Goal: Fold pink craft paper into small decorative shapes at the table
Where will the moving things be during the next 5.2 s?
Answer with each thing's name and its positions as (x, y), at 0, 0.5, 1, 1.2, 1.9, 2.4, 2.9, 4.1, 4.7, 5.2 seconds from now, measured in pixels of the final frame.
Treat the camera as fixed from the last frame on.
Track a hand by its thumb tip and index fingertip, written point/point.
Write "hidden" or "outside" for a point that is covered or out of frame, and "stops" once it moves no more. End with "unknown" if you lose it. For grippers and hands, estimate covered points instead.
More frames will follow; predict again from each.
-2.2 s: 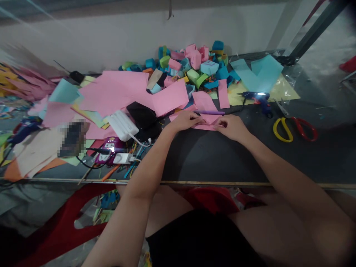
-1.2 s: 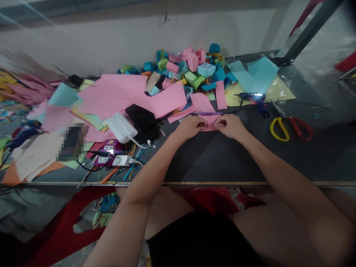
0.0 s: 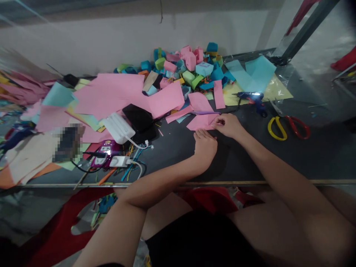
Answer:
folded pink paper piece: (205, 122) (205, 122) (204, 122) (204, 122) (204, 122) (205, 122) (207, 122) (212, 131) (206, 130) (210, 127)
left hand: (212, 136)/(206, 129) (213, 136)/(207, 128) (211, 136)/(210, 129) (212, 136)/(209, 128) (211, 135)/(205, 130) (209, 137)/(207, 129) (210, 135)/(206, 130) (205, 127)/(213, 128) (203, 126)/(208, 128) (208, 130)/(204, 133)
right hand: (213, 125)/(214, 127) (212, 126)/(215, 126) (210, 125)/(211, 126) (213, 125)/(215, 125) (213, 124)/(216, 126) (205, 128)/(213, 110) (217, 125)/(233, 94) (220, 120)/(214, 120) (213, 133)/(209, 135) (212, 131)/(209, 132)

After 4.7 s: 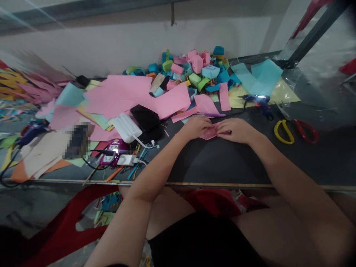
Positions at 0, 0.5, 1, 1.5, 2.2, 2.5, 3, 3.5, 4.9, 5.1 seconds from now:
left hand: (208, 127)/(213, 130) (213, 132)/(209, 134) (212, 130)/(211, 133) (211, 131)/(209, 132) (208, 132)/(211, 132) (209, 134)/(212, 132) (212, 146)/(202, 130) (215, 136)/(212, 123) (206, 135)/(202, 129) (208, 132)/(204, 129)
right hand: (218, 134)/(215, 137) (218, 133)/(215, 134) (220, 127)/(220, 129) (220, 127)/(223, 128) (219, 128)/(223, 128) (219, 126)/(214, 125) (211, 141)/(207, 123) (213, 140)/(213, 123) (214, 137)/(209, 130) (216, 130)/(212, 129)

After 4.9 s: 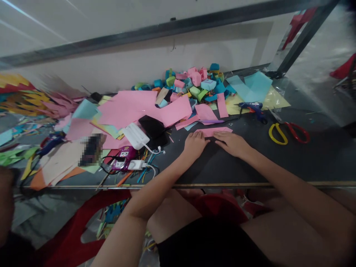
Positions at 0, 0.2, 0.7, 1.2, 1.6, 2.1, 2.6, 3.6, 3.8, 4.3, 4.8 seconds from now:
folded pink paper piece: (212, 132) (211, 132) (213, 130) (213, 129) (210, 129) (216, 128) (212, 131) (214, 129) (213, 130) (213, 128) (214, 125)
left hand: (207, 140)/(203, 134) (209, 137)/(205, 134) (206, 128)/(207, 128) (204, 130)/(205, 127) (211, 137)/(206, 126) (208, 131)/(203, 130) (210, 132)/(210, 129) (209, 129)/(211, 129) (209, 129)/(209, 130) (209, 127)/(206, 129) (204, 126)/(203, 128)
right hand: (215, 141)/(210, 135) (216, 135)/(213, 134) (220, 127)/(217, 129) (222, 127)/(219, 128) (213, 139)/(207, 129) (225, 132)/(225, 129) (212, 132)/(212, 130) (216, 129)/(213, 128) (216, 130)/(213, 129) (220, 128)/(220, 127) (228, 122)/(228, 119)

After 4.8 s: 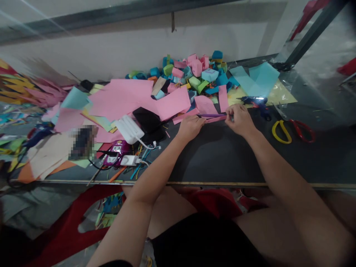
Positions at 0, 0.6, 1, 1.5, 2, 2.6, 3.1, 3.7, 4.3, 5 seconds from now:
folded pink paper piece: (214, 120) (218, 111) (219, 109) (211, 119) (212, 120) (214, 121) (214, 120) (212, 120) (212, 131) (216, 136)
left hand: (203, 120)/(202, 123) (208, 121)/(207, 119) (208, 120)/(210, 111) (205, 121)/(209, 120) (208, 123)/(209, 123) (208, 123)/(211, 123) (203, 120)/(206, 120) (212, 120)/(211, 123) (210, 118)/(208, 117) (206, 122)/(214, 120)
right hand: (229, 117)/(229, 114) (211, 118)/(210, 119) (219, 114)/(212, 114) (215, 119)/(212, 120) (217, 123)/(216, 123) (219, 125)/(222, 124) (227, 121)/(231, 118) (217, 113)/(215, 110) (210, 122)/(209, 124) (210, 120)/(208, 123)

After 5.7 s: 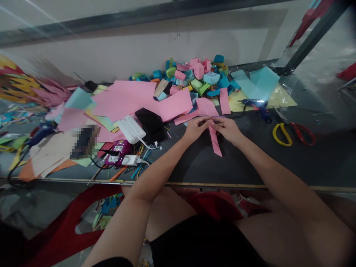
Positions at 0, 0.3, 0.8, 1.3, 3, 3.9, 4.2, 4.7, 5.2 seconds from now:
folded pink paper piece: (215, 138) (216, 137) (214, 136) (214, 136) (219, 125) (217, 122) (216, 121) (217, 118) (213, 124)
left hand: (210, 121)/(212, 118) (211, 121)/(211, 123) (212, 120)/(212, 124) (211, 119)/(212, 121) (215, 129)/(219, 130) (210, 126)/(213, 128) (215, 129)/(212, 129) (212, 126)/(210, 126) (216, 131)/(209, 135)
right hand: (209, 125)/(209, 121) (209, 125)/(212, 120) (207, 128)/(212, 133) (208, 127)/(211, 131) unknown

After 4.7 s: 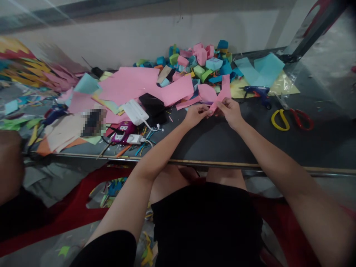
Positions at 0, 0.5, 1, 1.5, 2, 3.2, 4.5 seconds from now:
folded pink paper piece: (217, 102) (212, 108) (210, 107) (212, 108) stops
left hand: (212, 111)/(210, 112) (215, 116)/(208, 121) (212, 107)/(210, 115) (214, 115)/(209, 121) (216, 114)/(210, 121) (214, 110)/(208, 117) (214, 111)/(207, 120)
right hand: (214, 101)/(219, 107) (211, 104)/(215, 112) (209, 112)/(212, 112) (209, 111)/(215, 114) (209, 109)/(217, 113) (209, 112)/(213, 119) (210, 111)/(215, 117)

